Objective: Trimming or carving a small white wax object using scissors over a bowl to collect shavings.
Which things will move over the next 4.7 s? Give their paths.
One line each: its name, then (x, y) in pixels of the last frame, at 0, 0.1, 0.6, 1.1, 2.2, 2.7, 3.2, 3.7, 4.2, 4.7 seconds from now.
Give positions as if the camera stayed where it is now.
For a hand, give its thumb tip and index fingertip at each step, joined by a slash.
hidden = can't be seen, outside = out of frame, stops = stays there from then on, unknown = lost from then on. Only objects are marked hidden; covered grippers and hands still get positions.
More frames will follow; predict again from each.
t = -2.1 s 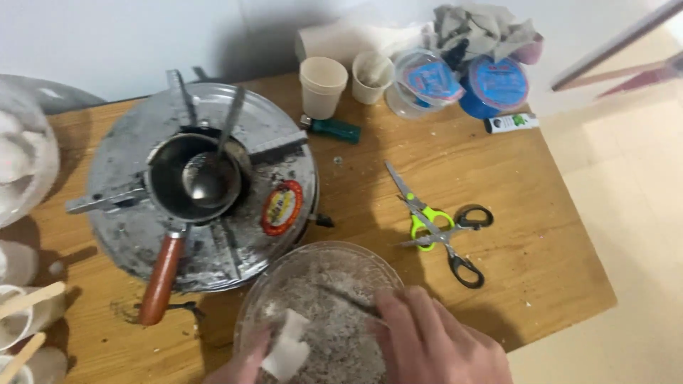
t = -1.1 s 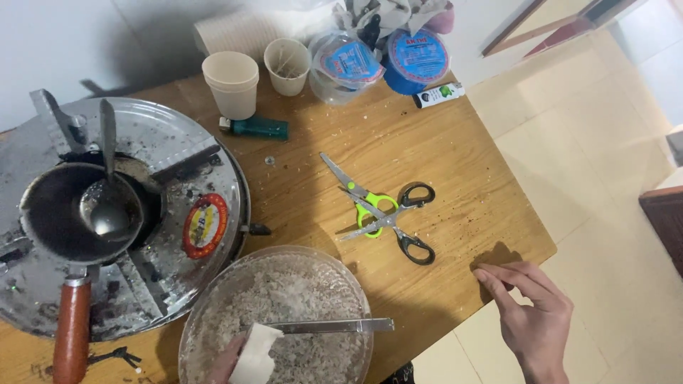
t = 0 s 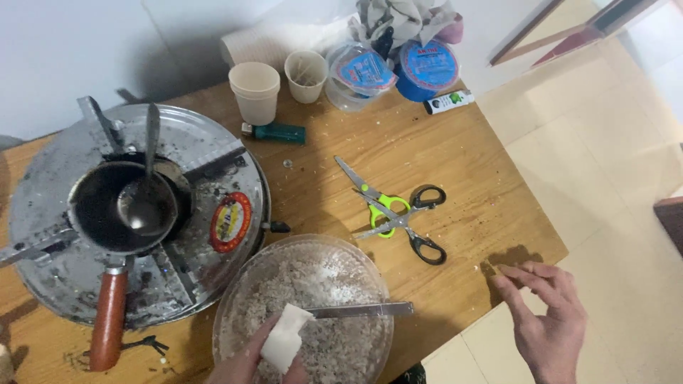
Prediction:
small white wax piece: (285, 338) (286, 337) (287, 338) (291, 340) (279, 342) (277, 344) (289, 323) (274, 324) (277, 340) (272, 339)
slim metal utility knife: (354, 310) (354, 310) (354, 310) (354, 310) (354, 310) (354, 310) (354, 310) (354, 310) (341, 312) (328, 314)
left hand: (302, 358)/(275, 308) (301, 359)/(275, 305) (302, 359)/(277, 304) (306, 359)/(288, 302) (283, 330)/(283, 341) (290, 365)/(271, 310) (308, 315)/(278, 288) (275, 328)/(256, 300) (294, 340)/(281, 316) (285, 342)/(273, 314)
right hand: (499, 279)/(503, 273) (491, 283)/(500, 268) (478, 274)/(479, 278) (319, 339)/(345, 343) (506, 326)/(501, 267) (615, 279)/(619, 270) (546, 194)/(523, 215) (320, 275)/(325, 256) (282, 356)/(277, 330) (279, 359)/(274, 340)

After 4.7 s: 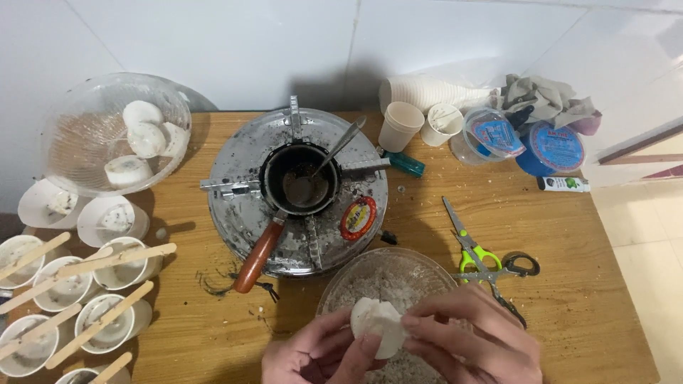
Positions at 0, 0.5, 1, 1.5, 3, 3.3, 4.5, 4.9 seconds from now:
small white wax piece: (378, 326) (345, 317) (379, 337) (392, 327) hidden (440, 289) (411, 312) (388, 294)
slim metal utility knife: (417, 328) (407, 325) (436, 341) (459, 339) (522, 240) (508, 192) (497, 195) (497, 195)
left hand: (376, 336)/(365, 310) (318, 303)/(345, 310) (384, 373)/(383, 334) (391, 329)/(378, 314) unknown
right hand: (402, 339)/(401, 322) (407, 335)/(418, 323) (435, 341)/(450, 338) (462, 347)/(476, 337) (530, 245)/(530, 260) (522, 200)/(528, 209) (516, 325)/(532, 278) (524, 309)/(529, 291)

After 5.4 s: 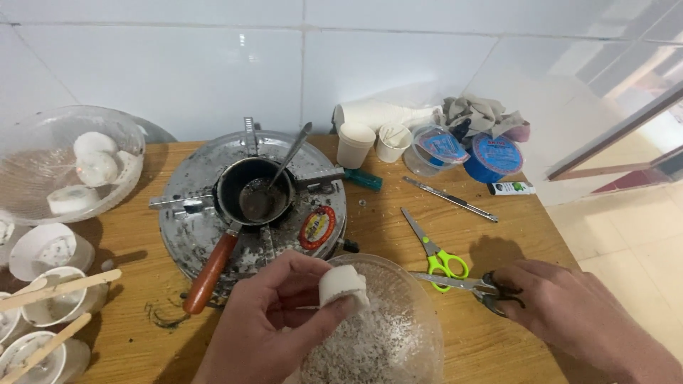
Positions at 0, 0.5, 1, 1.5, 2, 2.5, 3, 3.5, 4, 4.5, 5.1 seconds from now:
small white wax piece: (343, 288) (345, 292) (339, 292) (351, 302) (352, 308) (348, 299) (353, 308) (349, 306) (354, 311) (347, 304) (352, 307)
black-handled scissors: (470, 285) (451, 271) (403, 281) (407, 300) (409, 304) (413, 298) (411, 311) (415, 310) (413, 316) stops
left hand: (350, 303)/(340, 283) (351, 312)/(342, 286) (329, 310)/(332, 270) (339, 306)/(341, 276) (337, 314)/(340, 278) (333, 306)/(338, 270) (342, 313)/(346, 282) (342, 311)/(343, 274) (346, 316)/(349, 287) (338, 310)/(338, 279) (347, 314)/(347, 287)
right hand: (504, 307)/(500, 285) (477, 305)/(466, 259) (421, 324)/(408, 249) (422, 320)/(415, 273) (417, 311)/(441, 292) (425, 299)/(443, 287) (420, 325)/(455, 296) (424, 316)/(458, 297) (425, 338)/(457, 302) (425, 328)/(460, 301) (428, 323)/(467, 301)

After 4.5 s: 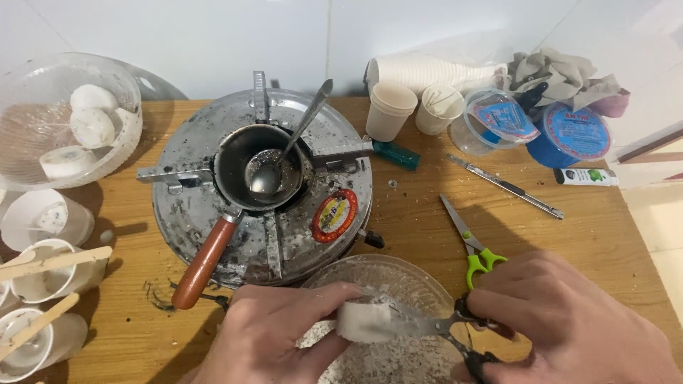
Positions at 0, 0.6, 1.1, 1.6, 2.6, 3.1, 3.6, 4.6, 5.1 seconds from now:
small white wax piece: (365, 322) (371, 326) (433, 259) (409, 220) (395, 269) (392, 286) (393, 292) (384, 284) (388, 290)
black-handled scissors: (444, 326) (444, 330) (491, 271) (477, 250) (457, 278) (457, 290) (459, 299) (455, 297) (451, 303)
clear bowl of wax shavings: (382, 335) (382, 335) (449, 320) (423, 295) (385, 282) stops
round metal stove with pot and spoon: (263, 187) (263, 187) (269, 187) (243, 174) (227, 145) stops
left hand: (354, 326)/(357, 290) (365, 334)/(367, 300) (426, 267)/(424, 254) (406, 235)/(411, 198) (380, 284)/(387, 249) (374, 297)/(376, 262) (374, 300)/(383, 267) (379, 300)/(380, 259) (375, 300)/(381, 265)
right hand: (463, 363)/(512, 329) (469, 357)/(523, 333) (504, 314)/(560, 299) (475, 289)/(529, 270) (465, 330)/(510, 282) (472, 332)/(505, 286) (481, 328)/(527, 308) (480, 329)/(528, 312) (474, 338)/(524, 308)

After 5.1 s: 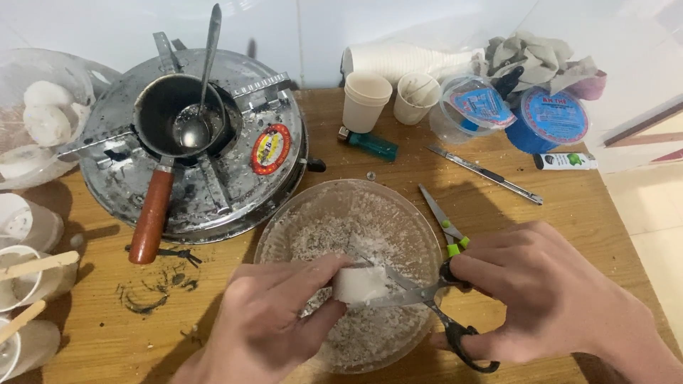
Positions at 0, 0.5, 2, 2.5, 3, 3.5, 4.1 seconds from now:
small white wax piece: (360, 284) (352, 277) (357, 279) (361, 286) (345, 268) (353, 282) (356, 286)
black-handled scissors: (427, 294) (427, 288) (426, 292) (425, 294) (419, 284) (415, 295) (414, 299)
left hand: (348, 294)/(351, 259) (341, 287)/(343, 253) (347, 297)/(348, 257) (348, 293)/(353, 268) (342, 275)/(327, 249) (351, 282)/(331, 262) (349, 277)/(332, 269)
right hand: (450, 328)/(498, 296) (457, 322)/(494, 302) (451, 332)/(497, 297) (453, 332)/(498, 301) (439, 315)/(489, 312) (413, 339)/(481, 328) (417, 340)/(475, 320)

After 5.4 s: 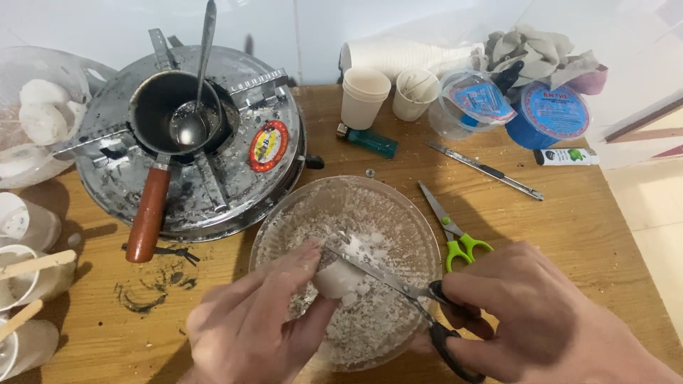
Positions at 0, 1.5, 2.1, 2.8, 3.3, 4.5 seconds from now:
small white wax piece: (338, 273) (340, 279) (350, 291) stops
left hand: (338, 268)/(314, 258) (338, 270)/(318, 259) (353, 294)/(329, 274) (354, 295)/(331, 275) (350, 290)/(323, 272) (351, 293)/(328, 274)
right hand: (428, 330)/(477, 328) (415, 350)/(476, 330) (416, 341)/(476, 329) (412, 342)/(474, 324) (408, 349)/(467, 318) (405, 343)/(472, 332)

